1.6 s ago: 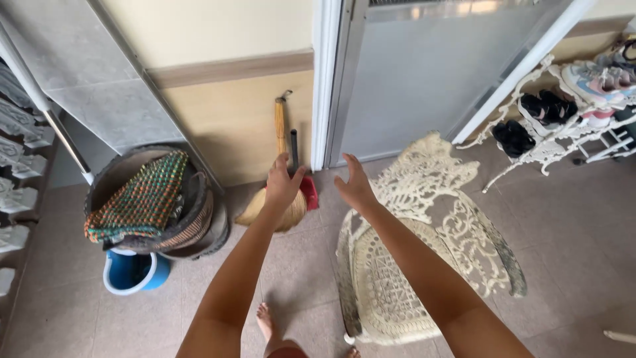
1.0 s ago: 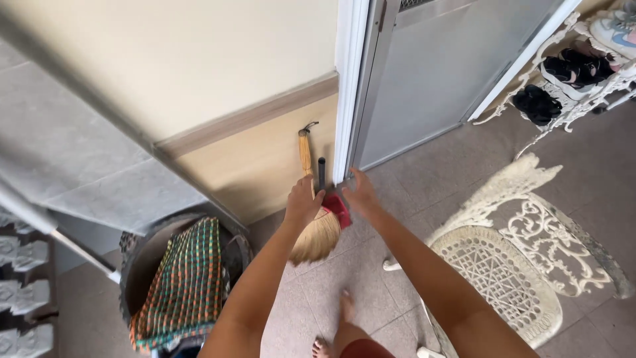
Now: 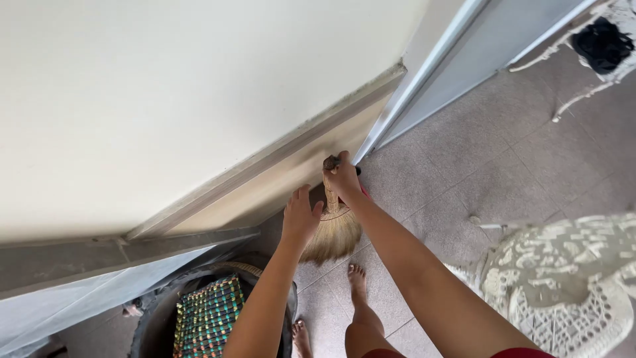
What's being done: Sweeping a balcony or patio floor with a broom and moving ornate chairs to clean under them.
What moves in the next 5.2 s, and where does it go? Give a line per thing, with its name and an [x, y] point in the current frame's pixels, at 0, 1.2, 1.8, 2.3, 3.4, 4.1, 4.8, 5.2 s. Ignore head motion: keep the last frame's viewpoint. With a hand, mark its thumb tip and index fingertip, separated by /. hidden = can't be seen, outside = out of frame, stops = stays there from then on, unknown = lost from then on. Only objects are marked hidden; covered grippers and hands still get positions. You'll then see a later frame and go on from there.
straw broom with red trim: [333, 208] [449, 357] outside outside outside outside outside outside
left hand: [321, 204]/[307, 185] outside outside outside outside outside outside outside
right hand: [324, 169]/[340, 156] outside outside outside outside outside outside outside

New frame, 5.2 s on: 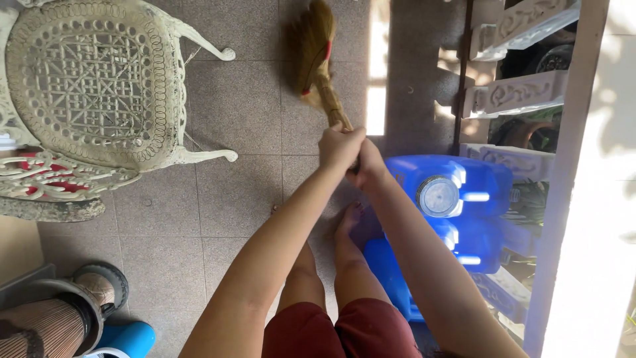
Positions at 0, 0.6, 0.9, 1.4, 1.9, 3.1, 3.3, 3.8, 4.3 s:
straw broom with red trim: [321, 80] [429, 71] [320, 27] outside outside outside outside [516, 0] [454, 3]
left hand: [362, 130]/[354, 136] [424, 101]/[425, 109] [321, 56]/[320, 66] [307, 11]/[306, 27] outside/[487, 6] [493, 2]/[487, 14] [513, 12]/[507, 22] [496, 33]/[495, 41] [440, 77]/[444, 81]
right hand: [350, 133]/[337, 135] [414, 105]/[404, 105] [316, 70]/[309, 76] [305, 35]/[295, 37] [471, 19]/[468, 12] [474, 19]/[464, 23] [489, 35]/[480, 29] [475, 50]/[470, 48] [424, 94]/[422, 81]

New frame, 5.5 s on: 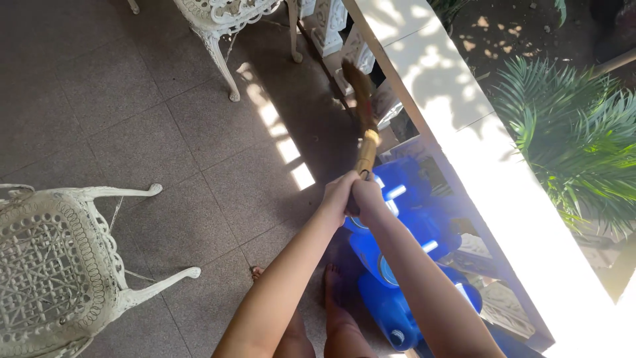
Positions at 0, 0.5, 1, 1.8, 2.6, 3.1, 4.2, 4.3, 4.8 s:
straw broom with red trim: [370, 134] [309, 158] [355, 146] [252, 181] [144, 214] [271, 141] [266, 32] [261, 47] [197, 119]
left hand: [354, 176]/[361, 177] [329, 167]/[331, 173] [356, 168]/[344, 168] [287, 209]/[285, 218] [174, 241]/[179, 242] [269, 179]/[278, 179] [255, 92]/[261, 103] [243, 114]/[249, 123] [191, 138]/[205, 147]
right hand: [353, 182]/[354, 174] [321, 172]/[315, 178] [375, 176]/[376, 177] [285, 216]/[280, 224] [177, 248]/[171, 252] [273, 181]/[276, 179] [266, 83]/[275, 69] [260, 100]/[265, 87] [196, 132]/[199, 141]

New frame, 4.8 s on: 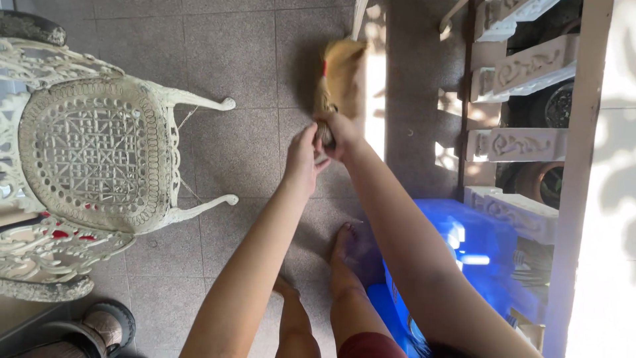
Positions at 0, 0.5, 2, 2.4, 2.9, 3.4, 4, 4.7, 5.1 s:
straw broom with red trim: [325, 97] [336, 97] [341, 334] [278, 324] outside [253, 266] [307, 193] [328, 84] [229, 62]
left hand: [312, 127]/[318, 135] [371, 160]/[380, 168] outside outside/[284, 354] outside [255, 298]/[257, 294] [300, 248]/[304, 249] [328, 132]/[323, 141] [260, 121]/[283, 138]
right hand: [317, 114]/[314, 122] [373, 174]/[370, 168] [325, 346]/[326, 335] [285, 344]/[274, 344] outside [252, 285]/[243, 286] [299, 241]/[298, 230] [316, 135]/[310, 137] [269, 133]/[263, 143]

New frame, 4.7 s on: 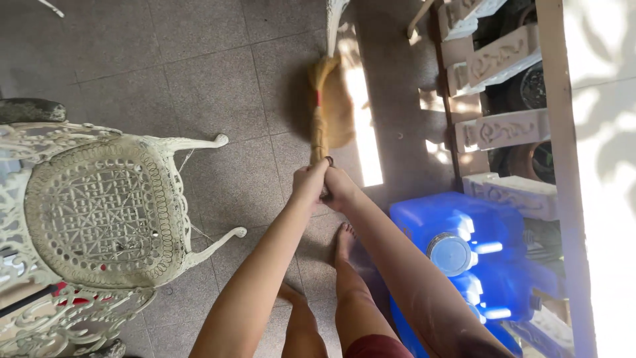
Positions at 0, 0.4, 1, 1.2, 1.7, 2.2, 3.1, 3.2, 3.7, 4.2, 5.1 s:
straw broom with red trim: [319, 117] [255, 114] outside outside outside outside outside stops
ornate white metal armchair: [336, 18] [336, 18] [336, 18] [336, 18] [336, 18] [336, 18] [336, 18] [336, 18] [336, 18] [336, 18] outside
left hand: [328, 162]/[324, 170] [271, 174]/[292, 183] outside outside outside outside [208, 66]/outside [273, 10]/outside outside outside outside
right hand: [317, 166]/[311, 169] [280, 182]/[276, 191] outside outside outside/[19, 324] outside [350, 34]/[366, 4] outside outside outside outside

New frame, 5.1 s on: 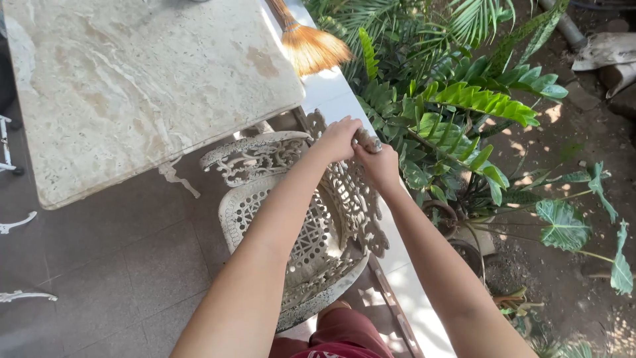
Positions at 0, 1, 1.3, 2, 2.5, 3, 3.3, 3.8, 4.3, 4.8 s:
ornate white metal armchair: [303, 224] [287, 242] [276, 244] [236, 264] [204, 291] [188, 307] [182, 315] [148, 322] [86, 324] [88, 312]
left hand: [353, 143]/[360, 127] [316, 178]/[315, 154] [279, 179]/[276, 158] [174, 235]/[154, 209] [81, 310]/[31, 295] [29, 342]/outside [8, 357]/outside outside outside outside
right hand: [356, 146]/[363, 149] [311, 177]/[318, 180] [271, 184]/[283, 186] [146, 252]/[163, 235] [36, 347]/[58, 320] outside/[42, 339] outside/[23, 355] outside outside outside

